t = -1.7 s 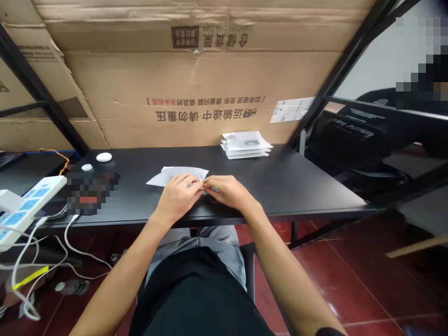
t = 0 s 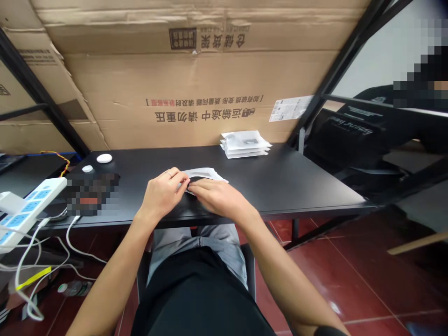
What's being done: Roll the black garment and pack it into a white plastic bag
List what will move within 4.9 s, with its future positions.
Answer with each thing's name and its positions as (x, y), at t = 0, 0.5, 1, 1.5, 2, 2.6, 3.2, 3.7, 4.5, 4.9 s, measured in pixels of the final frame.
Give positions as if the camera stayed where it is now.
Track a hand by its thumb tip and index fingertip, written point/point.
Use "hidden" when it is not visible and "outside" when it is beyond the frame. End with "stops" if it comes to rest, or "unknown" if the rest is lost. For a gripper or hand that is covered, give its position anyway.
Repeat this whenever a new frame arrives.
white plastic bag: (199, 175) (195, 178) (171, 173) (167, 173) (160, 161) stops
black garment: hidden (194, 190) (210, 200) (216, 192) (207, 188) (209, 186) (195, 187) (184, 184) (190, 183) (196, 195)
left hand: (186, 178)/(186, 181) (181, 184)/(181, 178) (148, 178)/(155, 176) (187, 174)/(182, 165) (174, 161)/(172, 152) (201, 187)/(204, 181) (173, 188)/(177, 178) (147, 181)/(139, 165) (154, 175)/(158, 173) (144, 192)/(141, 195)
right hand: (197, 192)/(186, 193) (204, 188)/(195, 184) (222, 185)/(210, 191) (229, 184)/(216, 188) (216, 179)/(202, 179) (217, 183)/(216, 185) (214, 188)/(212, 190) (220, 183)/(217, 181) (223, 176)/(217, 163) (235, 182)/(231, 185)

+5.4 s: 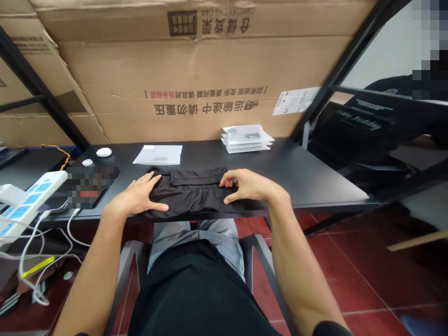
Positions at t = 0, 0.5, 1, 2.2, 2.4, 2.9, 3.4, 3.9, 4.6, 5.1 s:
white plastic bag: (247, 133) (247, 133) (247, 133) (234, 128) (206, 147) (194, 170) (181, 173) (193, 174) (198, 174) (202, 178)
left hand: (166, 207)/(162, 178) (171, 181)/(179, 177) (177, 176)/(172, 160) (176, 173)/(174, 158) (183, 173)/(174, 144) (172, 174)/(178, 174) (207, 187)/(208, 190) (190, 180)/(192, 182) (177, 175)/(178, 173) (181, 174)/(182, 178)
right hand: (224, 201)/(223, 189) (223, 178)/(220, 177) (206, 182)/(207, 164) (246, 132)/(244, 129) (221, 154)/(216, 150) (218, 173)/(210, 172) (207, 181)/(206, 185) (210, 181)/(202, 182) (224, 167)/(220, 168) (223, 175)/(225, 163)

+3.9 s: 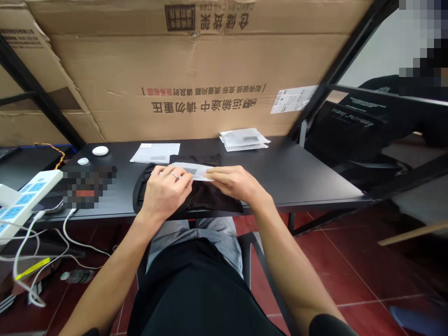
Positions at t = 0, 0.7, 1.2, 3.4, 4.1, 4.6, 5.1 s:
white plastic bag: (192, 172) (197, 172) (201, 176) (155, 149) stops
black garment: hidden hidden (201, 176) (211, 173) (216, 171) (224, 175) (227, 170)
left hand: (189, 178)/(191, 181) (176, 173)/(177, 171) (180, 172)/(181, 177) (139, 148)/(136, 147) (195, 177)/(196, 169) (218, 186)/(216, 170) (220, 165)/(221, 161)
right hand: (209, 179)/(201, 180) (223, 165)/(219, 167) (223, 173)/(224, 161) (223, 175)/(215, 171) (233, 171)/(222, 164) (241, 163)/(233, 161) (234, 169)/(235, 162)

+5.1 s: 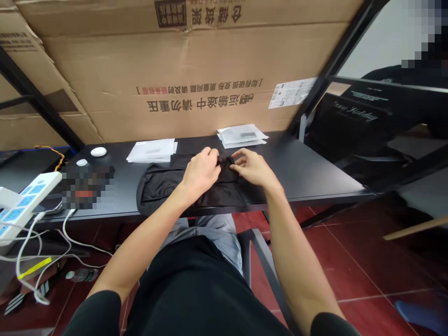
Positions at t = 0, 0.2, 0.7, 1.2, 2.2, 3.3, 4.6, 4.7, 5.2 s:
white plastic bag: (242, 134) (242, 134) (242, 134) (242, 134) (242, 134) (242, 134) (234, 127) (229, 126) (190, 171)
black garment: (224, 167) (209, 165) (206, 171) (181, 173) (187, 195) (191, 179) (190, 197) stops
left hand: (216, 162)/(217, 158) (193, 162)/(193, 150) (201, 179)/(198, 168) (146, 173)/(144, 158) (157, 188)/(157, 182) (171, 149)/(170, 138) (177, 185)/(174, 169) (177, 185)/(171, 168) (178, 187)/(167, 166)
right hand: (231, 166)/(232, 159) (227, 166)/(229, 159) (222, 168)/(220, 160) (226, 166)/(219, 160) (235, 186)/(233, 183) (219, 141)/(217, 136) (248, 131)/(247, 128) (243, 134)/(240, 129) (213, 178)/(200, 172)

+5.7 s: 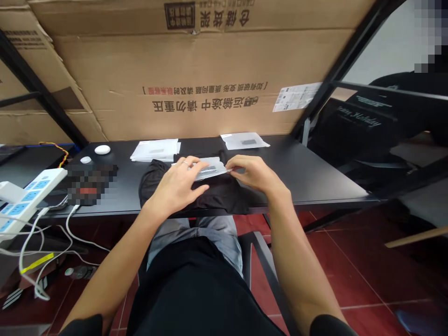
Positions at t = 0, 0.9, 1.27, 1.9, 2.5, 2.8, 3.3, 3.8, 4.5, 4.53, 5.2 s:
white plastic bag: (209, 168) (200, 171) (195, 174) (198, 171) (194, 171) (194, 155) (164, 123) (159, 148) stops
black garment: hidden hidden hidden (197, 171) (195, 184) (195, 168) (208, 164) (217, 169) (225, 176) (225, 176) (199, 176)
left hand: (204, 183)/(207, 163) (180, 180)/(179, 183) (177, 186)/(175, 181) (185, 162)/(183, 164) (182, 174)/(175, 187) (178, 157)/(172, 162) (148, 127)/(144, 129) (143, 144)/(139, 141) (225, 181)/(221, 168) (226, 183)/(224, 170) (178, 177)/(177, 172)
right hand: (230, 171)/(226, 173) (231, 175)/(230, 179) (229, 177)/(229, 179) (208, 177)/(199, 177) (206, 180)/(197, 176) (212, 171)/(195, 165) (228, 167)/(216, 156) (233, 166)/(222, 159) (240, 172)/(230, 170) (240, 172)/(232, 170) (225, 177)/(227, 178)

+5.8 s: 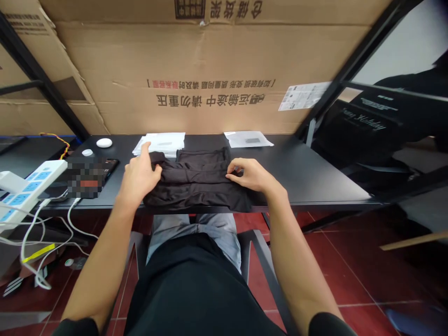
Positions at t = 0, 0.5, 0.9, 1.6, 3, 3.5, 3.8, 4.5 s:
white plastic bag: (249, 139) (249, 139) (249, 139) (249, 139) (249, 139) (249, 139) (240, 138) (191, 170)
black garment: (191, 171) (190, 172) (195, 170) (203, 193) (198, 180) (202, 179) stops
left hand: (159, 167)/(152, 145) (154, 167)/(157, 162) (152, 165)/(154, 165) (180, 210)/(177, 206) (186, 178)/(181, 161) unknown
right hand: (227, 175)/(230, 175) (225, 166)/(219, 159) (242, 156)/(236, 155) (231, 205)/(238, 195) (205, 193)/(209, 165) (248, 151)/(245, 132) (255, 145)/(251, 139) (218, 177)/(204, 169)

